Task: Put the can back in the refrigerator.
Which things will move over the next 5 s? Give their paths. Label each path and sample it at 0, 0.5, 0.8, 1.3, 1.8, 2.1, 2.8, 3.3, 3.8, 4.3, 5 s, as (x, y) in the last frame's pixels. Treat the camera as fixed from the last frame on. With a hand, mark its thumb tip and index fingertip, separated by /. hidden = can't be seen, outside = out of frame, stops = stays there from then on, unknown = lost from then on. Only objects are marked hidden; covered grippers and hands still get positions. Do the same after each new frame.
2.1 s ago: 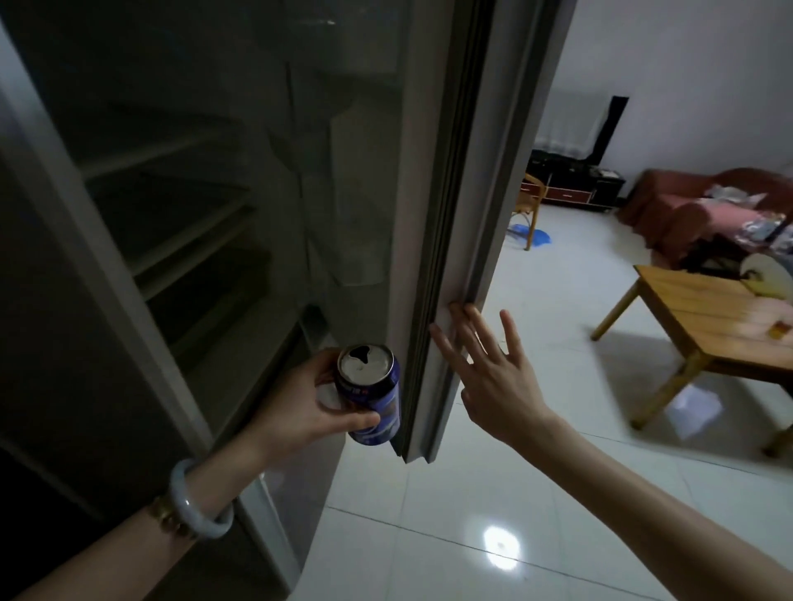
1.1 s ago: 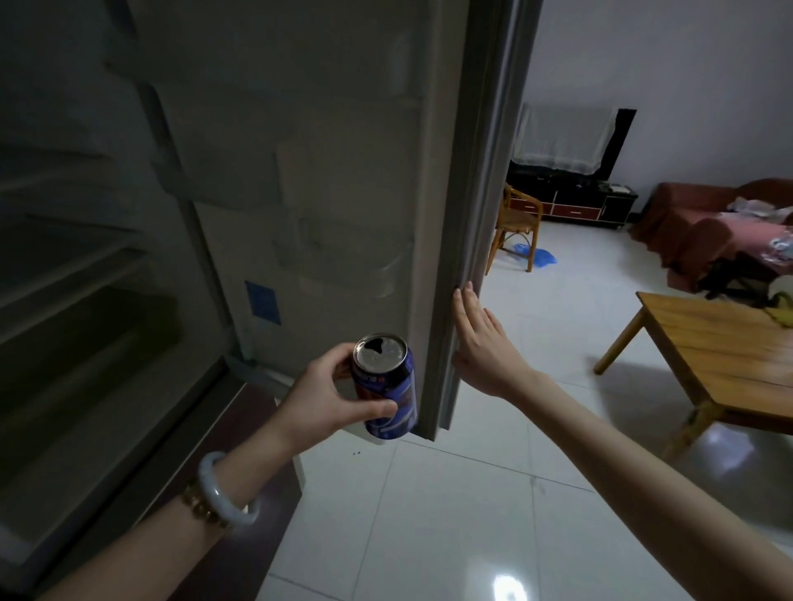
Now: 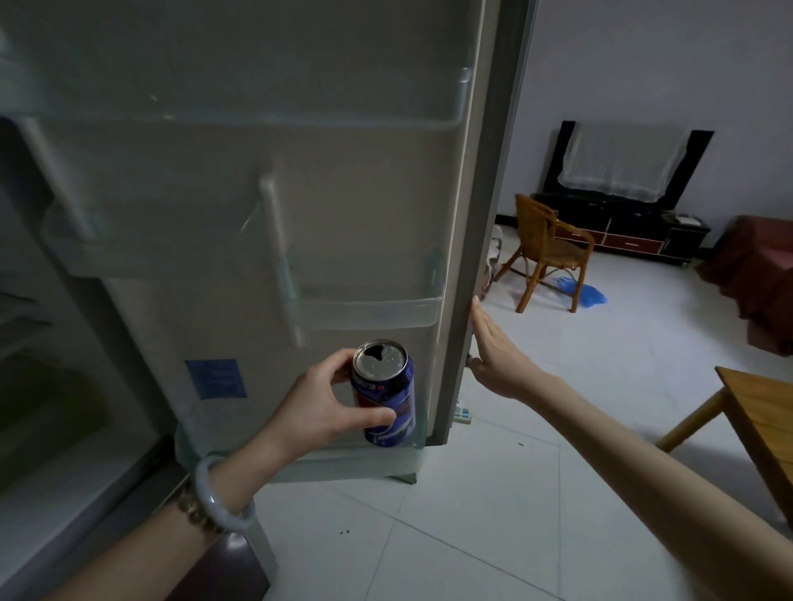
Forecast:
blue Pepsi can: (384, 393) (397, 335) (387, 321) (365, 309) (360, 268) (357, 204) (344, 208) (342, 222) (345, 221) (376, 220) (376, 220)
dark red upper refrigerator door: (291, 204) (308, 192) (307, 196) (299, 190) (332, 179) (332, 179) (332, 179) (332, 179) (332, 179) (332, 179) (357, 189)
left hand: (396, 419)/(384, 362) (412, 351)/(385, 309) (403, 333)/(372, 298) (382, 320)/(350, 289) (381, 275)/(348, 247) (379, 208)/(348, 190) (365, 208)/(331, 196) (366, 221)/(323, 205) (362, 213)/(302, 186) (435, 258)/(416, 214) (427, 271)/(413, 238)
right hand: (476, 357)/(470, 296) (456, 308)/(448, 262) (440, 299)/(435, 252) (427, 292)/(423, 242) (439, 225)/(427, 220) (396, 217)/(368, 204) (380, 226)/(341, 211) (379, 235)/(339, 226) (378, 236)/(348, 223) (461, 212)/(440, 194) (455, 252)/(444, 208)

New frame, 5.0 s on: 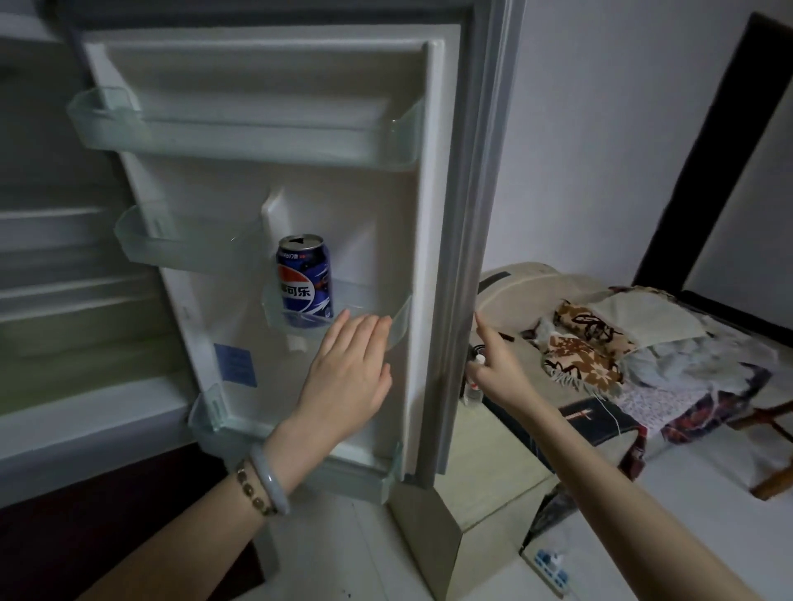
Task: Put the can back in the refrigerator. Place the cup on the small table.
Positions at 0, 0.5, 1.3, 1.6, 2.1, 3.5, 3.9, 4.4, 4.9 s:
dark red upper refrigerator door: (297, 248) (325, 285) (27, 375) outside outside outside outside outside outside
left hand: (380, 369)/(377, 322) (301, 421)/(294, 374) outside outside outside outside outside outside outside
right hand: (464, 361)/(462, 298) (461, 426)/(457, 355) outside/(121, 564) outside outside outside outside outside outside

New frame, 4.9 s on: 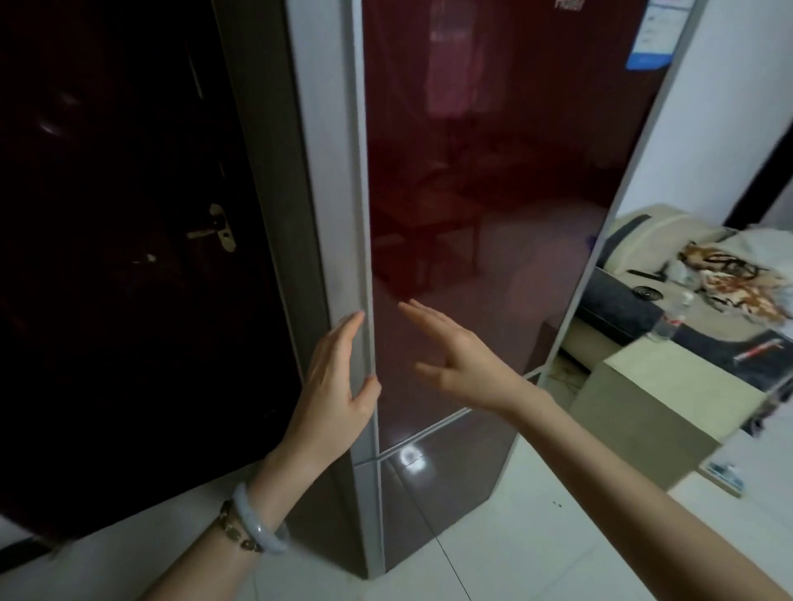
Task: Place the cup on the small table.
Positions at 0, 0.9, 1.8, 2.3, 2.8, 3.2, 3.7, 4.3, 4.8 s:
left hand: (374, 372)/(360, 309) outside unknown
right hand: (411, 363)/(399, 298) outside unknown

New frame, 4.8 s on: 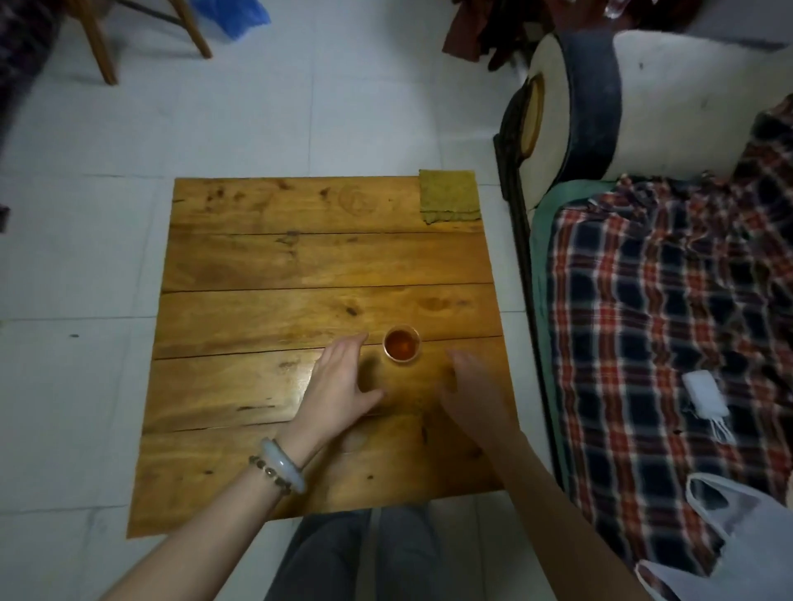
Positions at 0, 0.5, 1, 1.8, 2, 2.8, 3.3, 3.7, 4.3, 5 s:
clear plastic cup of brown drink: (400, 344) (400, 344) (401, 346) (330, 346) (253, 393) hidden hidden hidden hidden hidden
left hand: (386, 388)/(365, 329) (407, 371)/(381, 328) (415, 359)/(394, 328) (358, 373)/(313, 326) (292, 419)/(227, 372) unknown
right hand: (441, 380)/(444, 348) (424, 357)/(422, 330) (415, 360)/(408, 341) (369, 366)/(348, 325) (315, 417)/(273, 369) outside unknown

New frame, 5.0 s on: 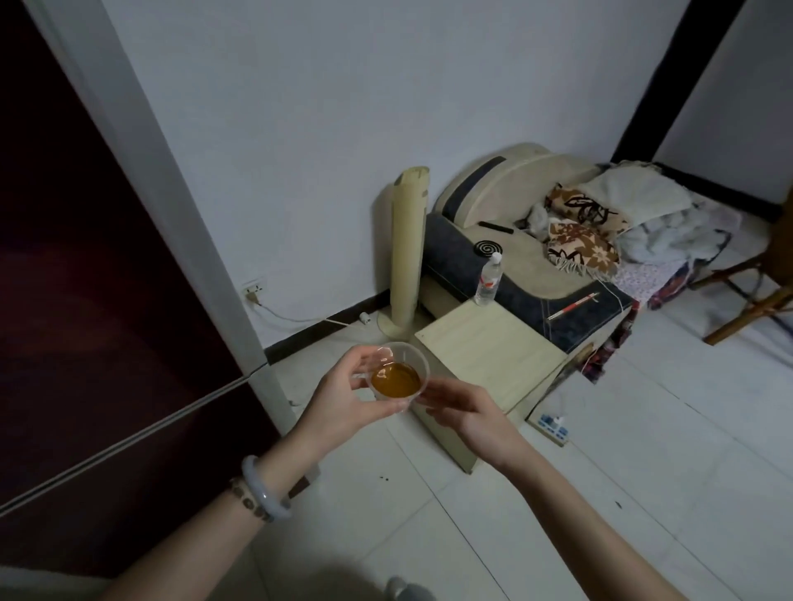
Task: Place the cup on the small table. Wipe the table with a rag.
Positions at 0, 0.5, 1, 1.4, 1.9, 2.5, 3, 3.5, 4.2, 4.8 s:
clear plastic cup of brown drink: (396, 374) (444, 266) (491, 232) (506, 257) (502, 312) (496, 338) stops
left hand: (409, 405)/(392, 351) (449, 285)/(445, 255) (490, 247)/(494, 222) (501, 268)/(511, 250) (500, 321)/(507, 306) (493, 349)/(502, 331) (485, 345)/(496, 326) (509, 279)/(533, 264) (585, 299)/(631, 280) (693, 529)/(792, 532)
right hand: (436, 415)/(410, 381) (468, 306)/(451, 275) (505, 262)/(497, 237) (512, 280)/(510, 263) (507, 333)/(507, 322) (502, 354)/(500, 345) (509, 354)/(510, 349) (535, 286)/(549, 276) (611, 325)/(654, 310) outside

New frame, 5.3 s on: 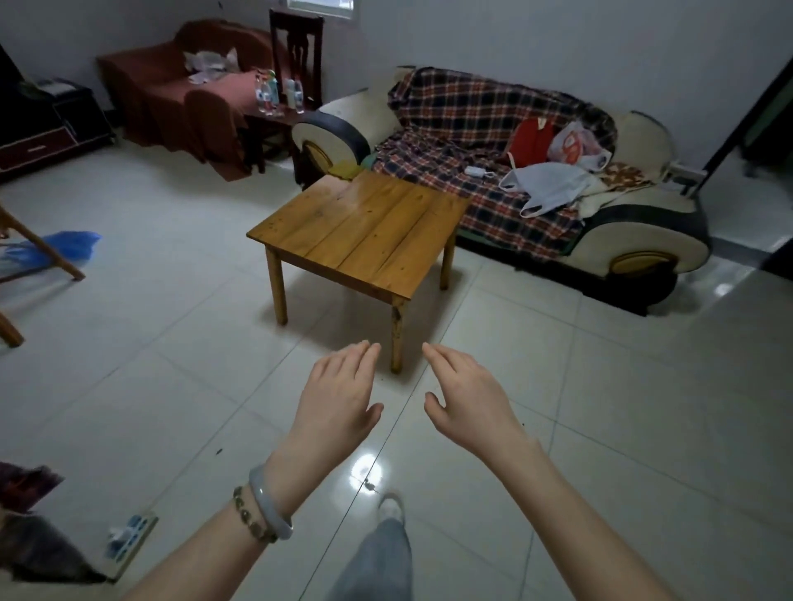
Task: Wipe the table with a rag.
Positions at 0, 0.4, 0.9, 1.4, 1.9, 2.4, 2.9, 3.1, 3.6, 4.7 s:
yellow-green folded rag: (346, 171) (346, 171) (346, 171) (346, 171) (346, 171) (346, 171) (346, 171) (346, 171) (345, 170) (373, 187)
left hand: (385, 402)/(376, 341) (428, 288)/(425, 245) (444, 231)/(440, 200) (467, 188)/(456, 167) (443, 154)/(429, 139) (411, 141)/(397, 127) (382, 164)/(368, 156) (374, 179)/(360, 173) (359, 184)/(343, 183) (383, 207)/(368, 210)
right hand: (428, 389)/(423, 340) (467, 274)/(465, 241) (479, 209)/(478, 185) (491, 164)/(483, 147) (459, 143)/(450, 130) (424, 128)/(412, 118) (387, 146)/(376, 140) (368, 160)/(359, 153) (342, 178)/(337, 167) (376, 196)/(364, 191)

